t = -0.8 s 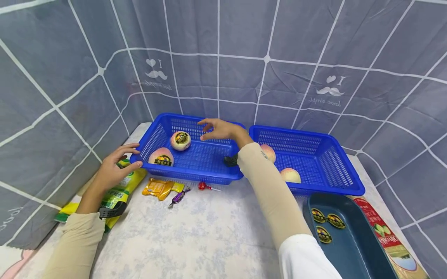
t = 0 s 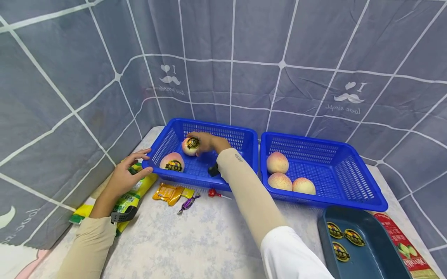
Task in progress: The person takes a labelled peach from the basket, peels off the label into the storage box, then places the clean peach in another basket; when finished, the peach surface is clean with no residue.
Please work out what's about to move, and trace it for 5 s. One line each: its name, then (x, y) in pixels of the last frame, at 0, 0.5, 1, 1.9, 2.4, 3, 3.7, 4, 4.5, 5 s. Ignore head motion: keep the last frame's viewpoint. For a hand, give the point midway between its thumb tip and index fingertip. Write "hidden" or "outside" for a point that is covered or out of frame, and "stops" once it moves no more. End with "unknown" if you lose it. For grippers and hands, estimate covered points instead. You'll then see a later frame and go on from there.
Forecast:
pink and yellow peach: (191, 146) (199, 150) (235, 145) (279, 225) (278, 229) (279, 227) (277, 228) (276, 228) stops
black and gold oval fruit label: (193, 143) (199, 148) (238, 142) (281, 221) (278, 228) (277, 225) (277, 226) (277, 227) (349, 223) (367, 250)
left hand: (148, 164) (148, 164) (149, 164) (150, 162) (151, 158) (267, 225) (275, 229) (274, 228) stops
right hand: (189, 146) (195, 150) (232, 146) (275, 227) (276, 226) (279, 223) (281, 221) (281, 223) (352, 220) (366, 245)

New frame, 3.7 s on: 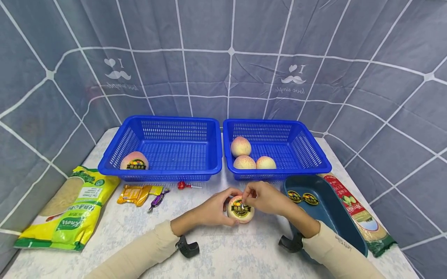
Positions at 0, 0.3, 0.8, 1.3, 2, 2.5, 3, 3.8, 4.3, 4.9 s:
pink and yellow peach: (241, 209) (240, 209) (241, 207) (241, 206) (241, 206) (240, 200) (255, 134) (261, 136) (262, 148) (260, 149)
black and gold oval fruit label: (241, 208) (240, 208) (299, 193) (316, 212) stops
left hand: (239, 210) (239, 210) (239, 208) (239, 207) (239, 207) (239, 200) (251, 134) (259, 135) (257, 144) (221, 135)
right hand: (243, 203) (242, 204) (300, 190) (315, 209) (316, 208) (319, 163) (320, 166) stops

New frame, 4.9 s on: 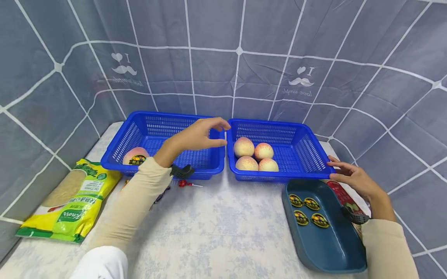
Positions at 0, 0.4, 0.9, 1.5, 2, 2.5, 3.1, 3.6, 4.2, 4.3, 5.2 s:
pink and yellow peach: (135, 157) (135, 157) (135, 157) (135, 157) (135, 157) (135, 157) (136, 159) (140, 157) (177, 137) (192, 141) (241, 215)
black and gold oval fruit label: (138, 160) (138, 160) (138, 160) (138, 160) (138, 160) (138, 160) (137, 163) (139, 159) (179, 139) (196, 145) (242, 216)
left hand: (225, 137) (137, 150) (109, 161) stops
right hand: (327, 170) (328, 169) (280, 140) (171, 130) (132, 147) (134, 155) (133, 158) (137, 154) (179, 135) (194, 140) (241, 209)

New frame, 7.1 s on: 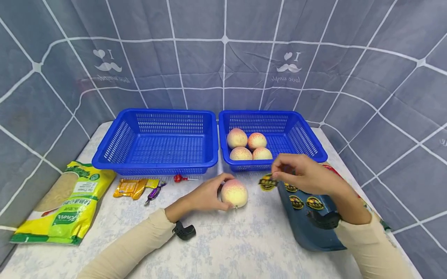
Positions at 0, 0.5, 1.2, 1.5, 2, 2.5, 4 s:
black and gold oval fruit label: (268, 182) (307, 218) (305, 224) stops
right hand: (272, 179) (307, 210) (302, 219) (301, 218) (313, 151) (318, 152) unknown

